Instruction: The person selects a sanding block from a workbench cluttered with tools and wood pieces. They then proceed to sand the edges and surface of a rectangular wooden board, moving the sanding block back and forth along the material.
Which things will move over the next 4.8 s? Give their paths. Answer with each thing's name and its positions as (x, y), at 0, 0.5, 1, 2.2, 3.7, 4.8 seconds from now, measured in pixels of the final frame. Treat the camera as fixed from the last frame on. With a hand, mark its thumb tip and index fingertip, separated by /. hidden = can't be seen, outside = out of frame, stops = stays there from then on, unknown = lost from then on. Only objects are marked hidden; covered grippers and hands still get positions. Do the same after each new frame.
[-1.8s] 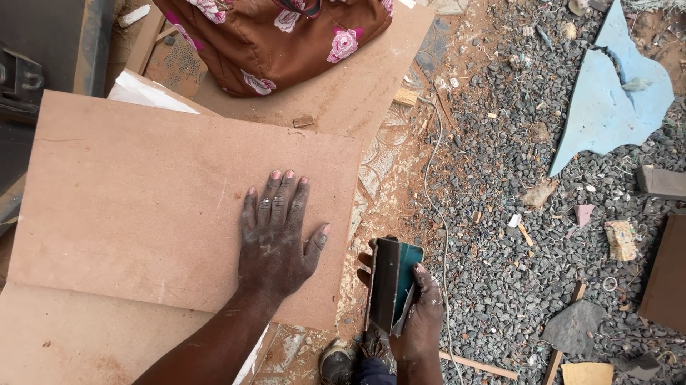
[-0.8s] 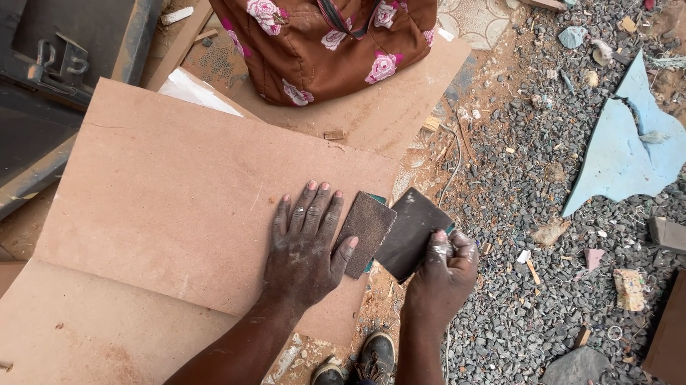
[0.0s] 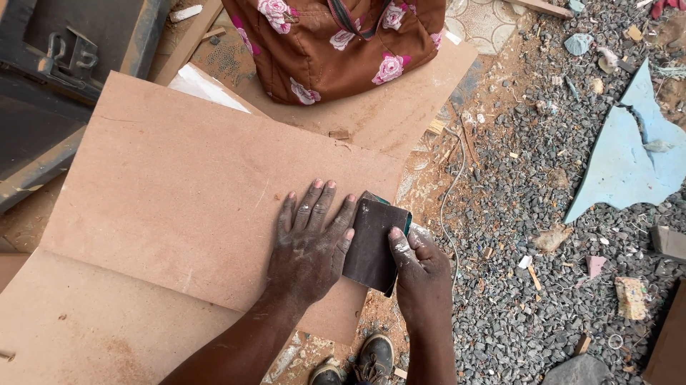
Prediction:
dark sandpaper sanding block: (375, 244) (386, 244) (376, 225) (376, 217) (366, 289) (366, 290)
left hand: (349, 230)/(354, 196) (367, 246)/(354, 198) (380, 271)/(356, 199) (371, 249)/(349, 196) (377, 250)/(362, 198) (371, 244)/(359, 195)
right hand: (394, 231)/(376, 238) (410, 229)/(400, 221) (403, 217)/(389, 217) (396, 210)/(407, 200) (387, 270)/(380, 271) (384, 277)/(386, 267)

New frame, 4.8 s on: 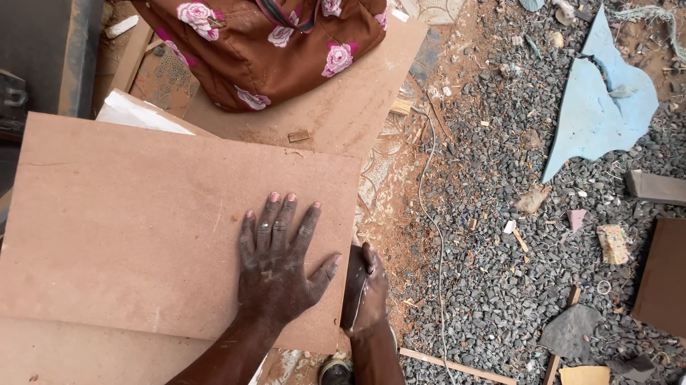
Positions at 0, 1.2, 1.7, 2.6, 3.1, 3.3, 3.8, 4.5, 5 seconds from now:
dark sandpaper sanding block: (354, 287) (347, 292) (349, 311) (347, 342) (344, 358) (345, 349) (352, 261) (348, 306) (354, 309)
right hand: (369, 272)/(371, 260) (337, 275)/(332, 263) (353, 296)/(357, 273) (334, 337)/(333, 321) (338, 356)/(337, 334) (335, 347)/(334, 328) (346, 268)/(343, 255) (360, 294)/(353, 278) (363, 289)/(354, 267)

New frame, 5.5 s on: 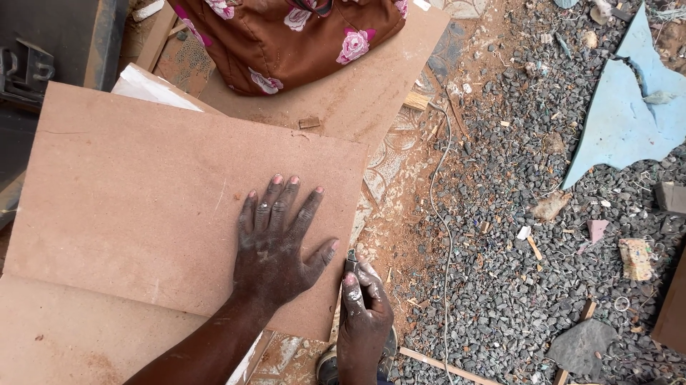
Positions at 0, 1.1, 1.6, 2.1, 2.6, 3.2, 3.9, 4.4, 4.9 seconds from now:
dark sandpaper sanding block: (349, 276) (354, 253) (354, 283) (346, 304) (360, 249) (367, 225) (351, 303) (351, 255) (346, 316)
right hand: (350, 277)/(355, 262) (352, 267)/(351, 261) (361, 268)/(369, 262) (362, 275)/(352, 268) (380, 212)/(385, 217) (379, 195)/(385, 200) (347, 257)/(362, 243) (345, 245)/(343, 232) (343, 284)/(347, 268)

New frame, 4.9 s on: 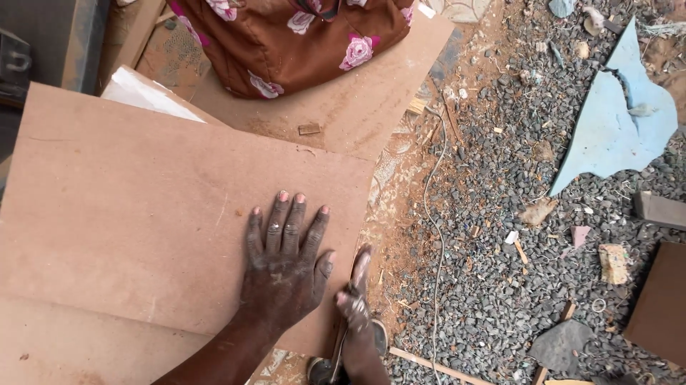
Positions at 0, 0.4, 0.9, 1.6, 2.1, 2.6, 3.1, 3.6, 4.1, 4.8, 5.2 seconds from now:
rectangular brown wooden board: (180, 222) (180, 222) (180, 222) (180, 222) (184, 239) (224, 248) (214, 247) (214, 251) (212, 257) (210, 257) (202, 250)
dark sandpaper sanding block: (343, 326) (354, 242) (348, 280) (353, 330) (375, 282) (388, 291) (392, 293) (388, 292) (407, 271) (375, 273) (393, 190)
left hand: (331, 248)/(325, 205) (331, 250)/(325, 206) (330, 246)/(323, 206) (335, 246)/(327, 205) (340, 265)/(335, 221) (370, 229)/(348, 183) (370, 231)/(349, 182) (369, 232)/(348, 182) (362, 232)/(344, 185) (306, 268)/(311, 230) (304, 264)/(309, 225)
right hand: (341, 293)/(343, 277) (354, 230)/(350, 211) (359, 242)/(370, 224) (366, 306)/(347, 317) (348, 285)/(370, 260) (407, 275)/(382, 287) (428, 263)/(404, 271) (392, 314)/(397, 269) (435, 243)/(398, 244) (364, 265)/(403, 235) (383, 198)/(424, 169)

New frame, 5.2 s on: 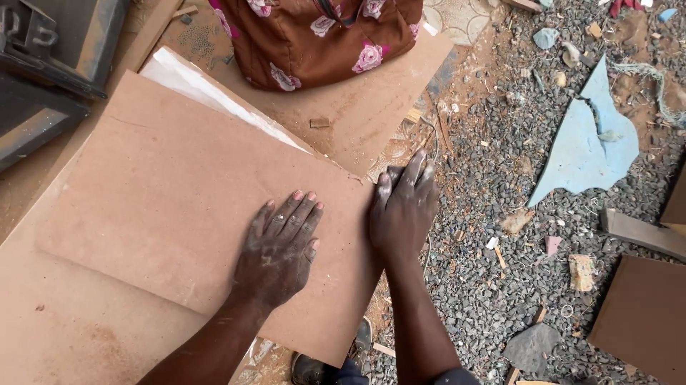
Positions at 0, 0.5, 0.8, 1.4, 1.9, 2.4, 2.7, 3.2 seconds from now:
rectangular brown wooden board: (223, 218) (220, 220) (217, 213) (260, 208) (262, 207) (239, 228) (240, 223) (240, 219)
dark sandpaper sanding block: (393, 182) (365, 195) (361, 174) (400, 274) (415, 267) (359, 314) (367, 305) (356, 299)
left hand: (313, 238)/(321, 204) (312, 234)/(321, 200) (314, 236)/(321, 200) (335, 223)/(330, 184) (336, 219)/(333, 182) (311, 194)/(289, 160) (300, 190)/(269, 160) (280, 190)/(270, 162)
right hand: (384, 187)/(421, 165) (359, 190)/(385, 163) (353, 170)/(372, 141) (392, 236)/(407, 236) (400, 231)/(393, 220) (370, 277)/(379, 285) (390, 258)/(381, 260) (371, 251)/(399, 231)

